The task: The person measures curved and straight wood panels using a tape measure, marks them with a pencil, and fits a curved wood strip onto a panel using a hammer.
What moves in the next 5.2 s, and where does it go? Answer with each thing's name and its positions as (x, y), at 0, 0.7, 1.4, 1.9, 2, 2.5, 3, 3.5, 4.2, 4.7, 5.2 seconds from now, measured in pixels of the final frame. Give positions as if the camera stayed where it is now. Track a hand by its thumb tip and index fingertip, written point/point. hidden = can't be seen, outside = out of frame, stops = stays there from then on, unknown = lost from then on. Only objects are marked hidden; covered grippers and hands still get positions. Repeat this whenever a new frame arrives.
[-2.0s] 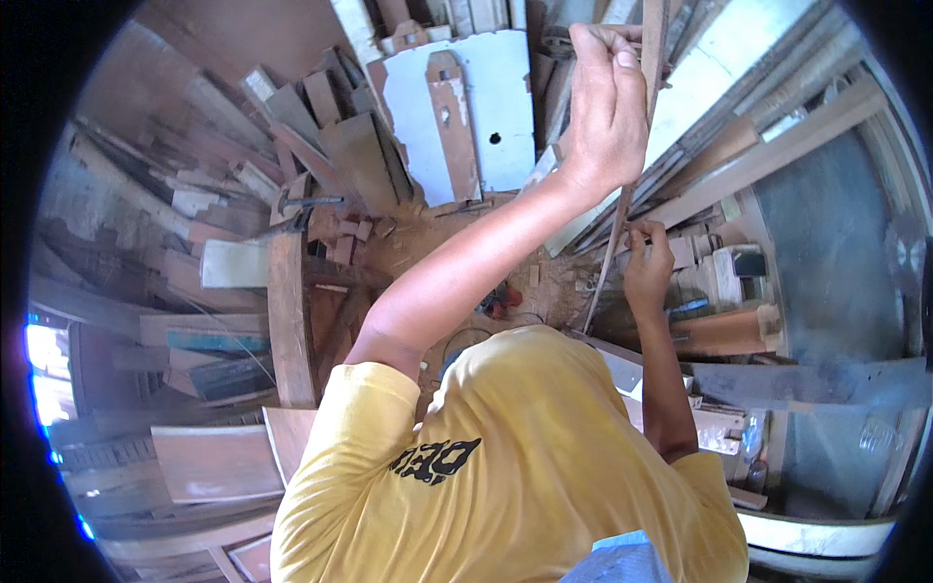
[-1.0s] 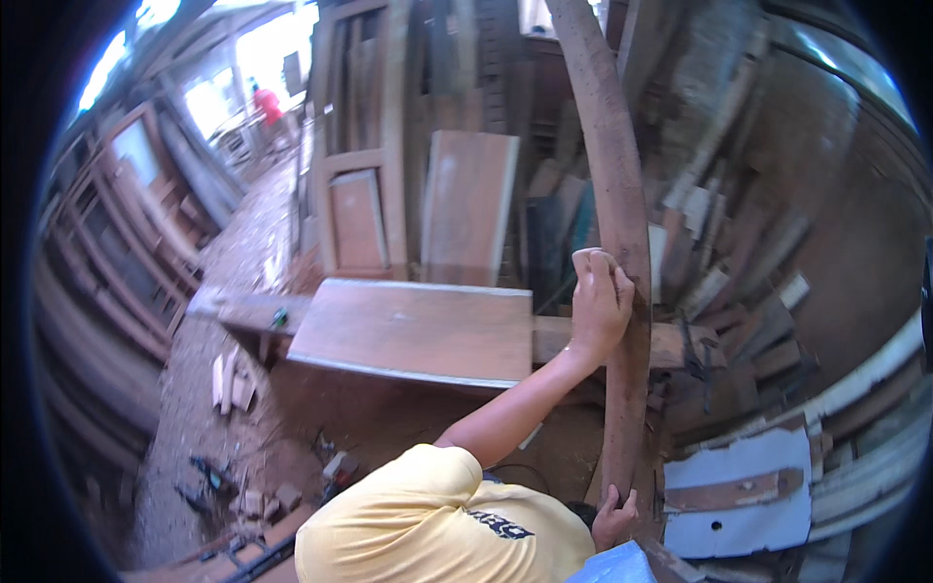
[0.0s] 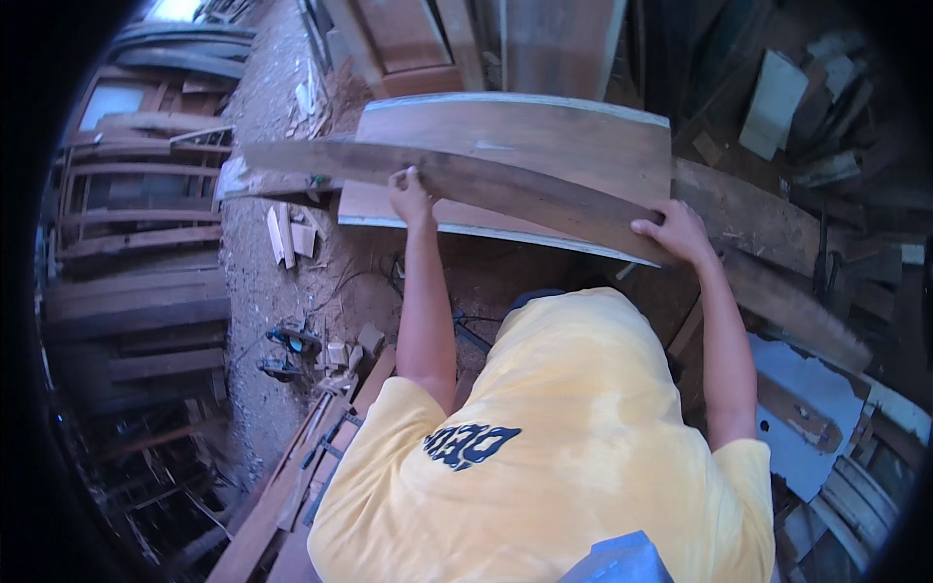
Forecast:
long dark wood strip: (561, 207) (533, 192) (566, 209) (529, 213) (532, 212) (534, 212) (525, 213) (528, 219) (528, 212) (521, 203) (521, 202)
black claw hammer: (832, 277) hidden hidden hidden hidden (851, 315) (572, 143) (552, 151) (602, 136) (662, 137) (676, 150)
left hand: (408, 171)/(408, 174) (383, 184)/(394, 179) (363, 183)/(375, 188) (391, 164)/(392, 169) (389, 167)/(393, 170) (394, 179)/(400, 184) (413, 177)/(399, 189) (415, 185)/(400, 196) (413, 180)/(398, 191) (403, 161)/(394, 191) (416, 156)/(408, 158)
right hand: (635, 225)/(646, 212) (587, 177)/(586, 173) (750, 218)/(757, 219) (813, 337)/(817, 341) (813, 335)/(817, 340) (862, 294)/(871, 303) (594, 142)/(584, 129) (572, 142)/(559, 129) (613, 171)/(622, 159) (662, 171)/(669, 162) (674, 179)/(678, 172)

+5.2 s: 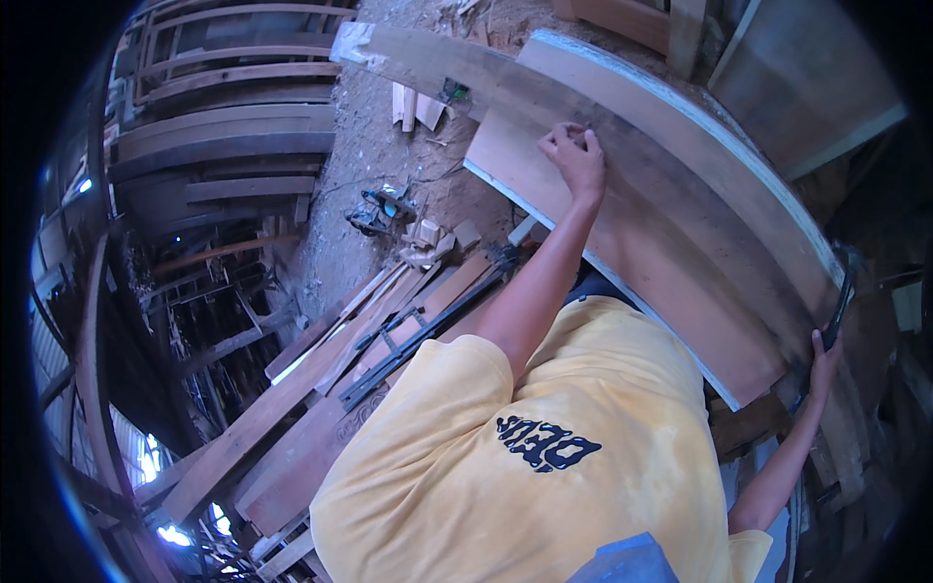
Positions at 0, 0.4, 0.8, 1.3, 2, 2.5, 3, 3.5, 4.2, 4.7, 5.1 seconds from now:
long dark wood strip: (678, 197) (697, 212) (718, 231) (730, 237) (744, 240) (736, 215) (736, 215) (736, 215) (678, 182) (688, 199) (695, 210)
black claw hammer: (840, 309) (828, 321) (828, 290) (826, 382) (806, 428) (813, 414) stops
small dark metal tool: hidden hidden (833, 495) (833, 495) (833, 495) (840, 483) (694, 499) (743, 455) hidden hidden hidden
left hand: (589, 134)/(578, 129) (588, 137)/(578, 97) (590, 115)/(582, 83) (585, 111)/(575, 83) (577, 112)/(560, 79) (586, 170)/(571, 131) (605, 156)/(579, 110) (575, 148)/(547, 111) (521, 71)/(489, 61) (608, 111)/(604, 100) (595, 106)/(593, 106)
right hand: (817, 331)/(826, 323) (810, 300)/(825, 291) (797, 296)/(819, 295) (817, 360)/(822, 378) (805, 408)/(798, 417) (824, 479)/(828, 489) (676, 485)/(676, 494) (739, 441)/(740, 443) (832, 360)/(827, 370) (826, 370)/(821, 361) (827, 374)/(827, 373)

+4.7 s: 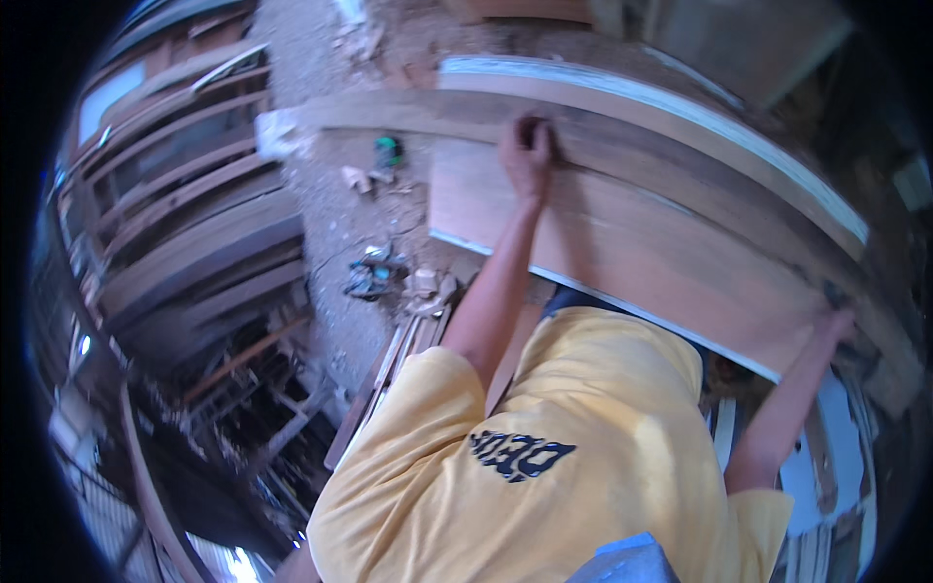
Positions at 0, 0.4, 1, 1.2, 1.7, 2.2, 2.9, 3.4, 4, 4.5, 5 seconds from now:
long dark wood strip: (649, 163) (661, 172) (633, 159) (629, 158) (629, 157) (644, 171) (642, 157) (649, 173) (648, 172) (667, 172) (633, 169)
left hand: (535, 129)/(525, 118) (519, 130)/(517, 130) (452, 135)/(451, 133) (442, 135)/(442, 132) (418, 133)/(415, 133) (433, 135)/(430, 135) (425, 130)/(423, 130) (420, 126)/(415, 128) (426, 126)/(414, 134) (425, 125)/(414, 131) (413, 134)/(402, 136)
right hand: (845, 279)/(837, 269) (847, 283)/(847, 279) (851, 288)/(845, 278) (851, 288)/(843, 277) (848, 282)/(839, 271) (852, 289)/(853, 282) (851, 279)/(861, 287) (854, 296)/(860, 304) (740, 209)/(745, 209) (829, 265)/(831, 265) (823, 263)/(825, 261)

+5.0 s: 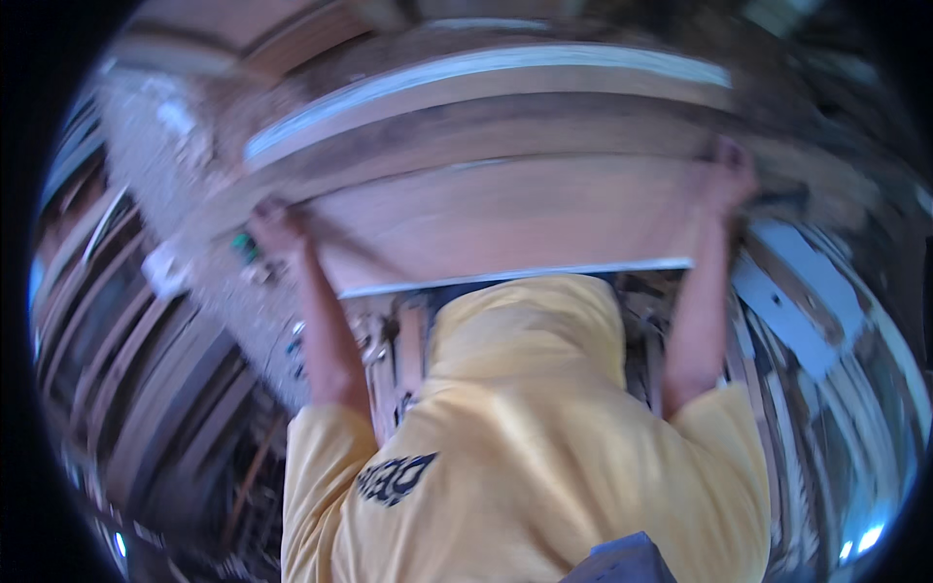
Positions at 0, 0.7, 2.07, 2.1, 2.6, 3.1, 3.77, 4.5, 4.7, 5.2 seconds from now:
long dark wood strip: (503, 128) (481, 121) (531, 121) (530, 120) (508, 120) (508, 123) (484, 143) (484, 153) (483, 152) (528, 161)
left hand: (278, 185)/(271, 190) (286, 175)/(287, 177) (322, 169)/(319, 169) (322, 169)/(319, 168) (327, 158)/(326, 157) (289, 172)/(267, 185) (279, 206)/(262, 217) (278, 229)/(273, 234) (279, 219)/(276, 217) (272, 224)/(271, 220)
right hand: (736, 149)/(738, 146) (747, 148)/(753, 146) (740, 151)/(746, 149) (740, 152)/(746, 149) (766, 171)/(768, 169) (775, 168)/(779, 169) (762, 168)/(763, 165) (765, 177)/(761, 173) (768, 179)/(764, 175) (757, 184)/(767, 181)

